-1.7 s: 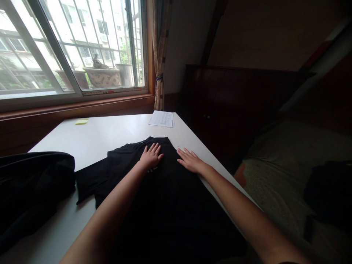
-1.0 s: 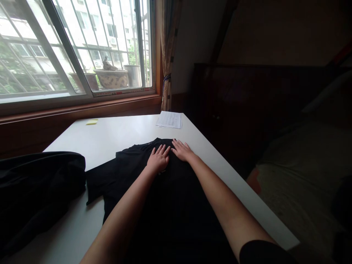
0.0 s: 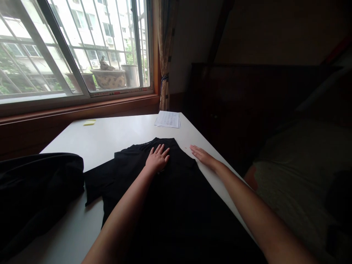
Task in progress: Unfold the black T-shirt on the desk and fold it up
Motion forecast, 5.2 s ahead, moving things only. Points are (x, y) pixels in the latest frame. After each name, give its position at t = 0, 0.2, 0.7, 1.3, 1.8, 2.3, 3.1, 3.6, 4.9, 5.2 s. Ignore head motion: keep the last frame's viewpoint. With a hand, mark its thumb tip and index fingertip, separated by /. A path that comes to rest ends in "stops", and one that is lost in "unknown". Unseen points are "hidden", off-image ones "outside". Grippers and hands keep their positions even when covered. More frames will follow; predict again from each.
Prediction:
left hand: (169, 157)/(169, 149) (169, 157)/(169, 149) (169, 158)/(173, 152) (209, 197)/(205, 196) (206, 198)/(209, 185) (209, 200)/(212, 190) (204, 185)/(206, 178) (198, 183)/(203, 180) (204, 188)/(208, 179) (205, 191)/(210, 181)
right hand: (192, 152)/(189, 147) (197, 163)/(193, 154) (199, 168)/(200, 167) (200, 166)/(201, 167) (199, 164)/(199, 163) (196, 158)/(197, 160) (195, 158)/(196, 159) (197, 163)/(198, 162) (200, 165)/(202, 164) (196, 160)/(197, 160)

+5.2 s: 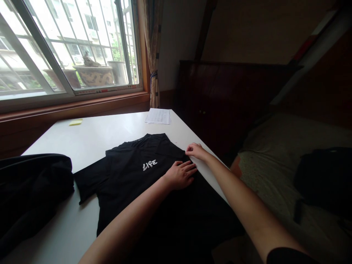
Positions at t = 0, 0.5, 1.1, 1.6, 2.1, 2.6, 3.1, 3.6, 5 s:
black T-shirt with white LIFE print: (159, 191) (159, 191) (160, 190) (160, 188) (160, 186) (156, 186) (154, 186) (152, 186) (157, 187)
left hand: (194, 179)/(198, 171) (197, 186)/(202, 177) (163, 158)/(163, 150) (159, 157)/(157, 148) (153, 162)/(151, 152) (101, 166)/(97, 159) (90, 160)/(86, 155) (116, 161)/(116, 149) (111, 186)/(116, 182)
right hand: (186, 153)/(188, 153) (186, 153)/(187, 152) (180, 152)/(184, 147) (161, 148)/(161, 142) (159, 146)/(161, 138) (166, 145)/(168, 138) (166, 145)/(164, 139) (125, 153)/(121, 156) (128, 149)/(127, 143)

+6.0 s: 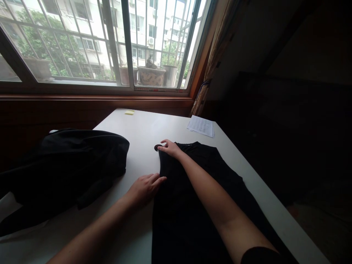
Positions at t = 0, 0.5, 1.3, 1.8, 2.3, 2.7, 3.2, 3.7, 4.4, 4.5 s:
black T-shirt with white LIFE print: (197, 200) (197, 201) (198, 202) (196, 200) (196, 202) (196, 205) (196, 210) stops
left hand: (158, 186)/(166, 180) (160, 189)/(163, 184) (156, 185)/(162, 180) (157, 188)/(163, 178) (157, 183)/(152, 190) (150, 177)/(148, 180) (151, 179)/(151, 180) (148, 181)/(146, 181) (153, 182)/(159, 175) (152, 182)/(159, 175)
right hand: (159, 149)/(160, 143) (162, 150)/(159, 143) (162, 160)/(158, 152) (158, 155)/(155, 147) (166, 150)/(163, 145) (167, 184)/(163, 170) (165, 186)/(161, 172) (165, 190)/(159, 181) (165, 192)/(160, 185) (165, 192)/(160, 186)

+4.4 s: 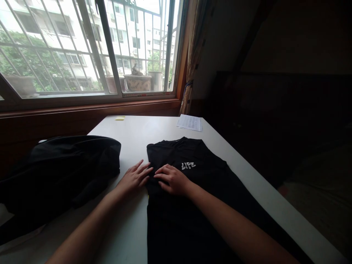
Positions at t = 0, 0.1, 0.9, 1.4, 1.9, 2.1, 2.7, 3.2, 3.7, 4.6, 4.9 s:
black T-shirt with white LIFE print: (188, 194) (189, 194) (191, 198) (194, 201) (201, 203) (200, 202) (202, 199) (188, 188) (184, 186) (184, 193) (184, 195)
left hand: (147, 177)/(153, 170) (147, 177)/(153, 170) (147, 176)/(150, 170) (151, 180)/(154, 179) (155, 188)/(149, 195) (150, 176)/(152, 173) (142, 175)/(137, 182) (142, 201)/(129, 214) (150, 182)/(155, 172) (144, 171)/(145, 171) (137, 154)/(137, 146)
right hand: (159, 184)/(154, 178) (159, 184)/(154, 178) (194, 202)/(186, 194) (244, 200)/(237, 192) (240, 187)/(234, 178) (242, 182)/(241, 180) (237, 177)/(241, 181) (201, 149)/(203, 151) (193, 146)/(193, 144) (231, 166)/(228, 158) (229, 164)/(225, 155)

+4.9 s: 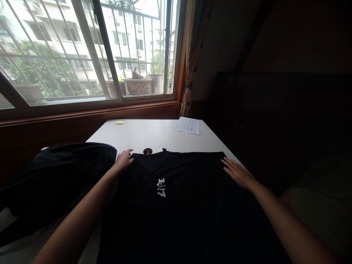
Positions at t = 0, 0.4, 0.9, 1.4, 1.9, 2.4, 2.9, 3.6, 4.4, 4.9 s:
black T-shirt with white LIFE print: (178, 200) (174, 198) (174, 197) stops
left hand: (133, 159)/(133, 151) (128, 156)/(130, 153) (155, 151)/(156, 150) (162, 149)/(161, 150) stops
right hand: (225, 169)/(222, 160) (219, 165)/(217, 157) (199, 156)/(197, 152) (180, 161)/(176, 156) (197, 155)/(196, 153) (214, 152)/(217, 152) (218, 146)/(221, 149) (213, 149)/(216, 150) (214, 147)/(215, 150) (212, 147)/(214, 148)

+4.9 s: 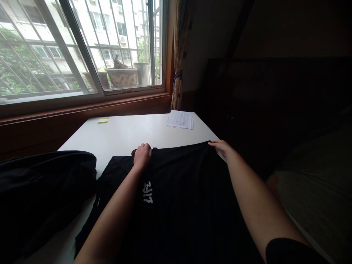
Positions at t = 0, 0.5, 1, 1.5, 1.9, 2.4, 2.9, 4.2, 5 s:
left hand: (151, 149)/(150, 150) (151, 149)/(150, 150) (150, 148)/(150, 149) (152, 147)/(153, 145) (168, 158)/(167, 149) (148, 141)/(150, 144) (153, 148)/(153, 149) (151, 146)/(149, 148) (150, 146)/(148, 147)
right hand: (206, 142)/(208, 142) (204, 140)/(207, 142) (204, 140)/(203, 141) (202, 147)/(198, 143) (203, 152)/(201, 145) (205, 153)/(203, 145) (205, 153)/(204, 146) (161, 154)/(158, 147) (178, 152)/(178, 145)

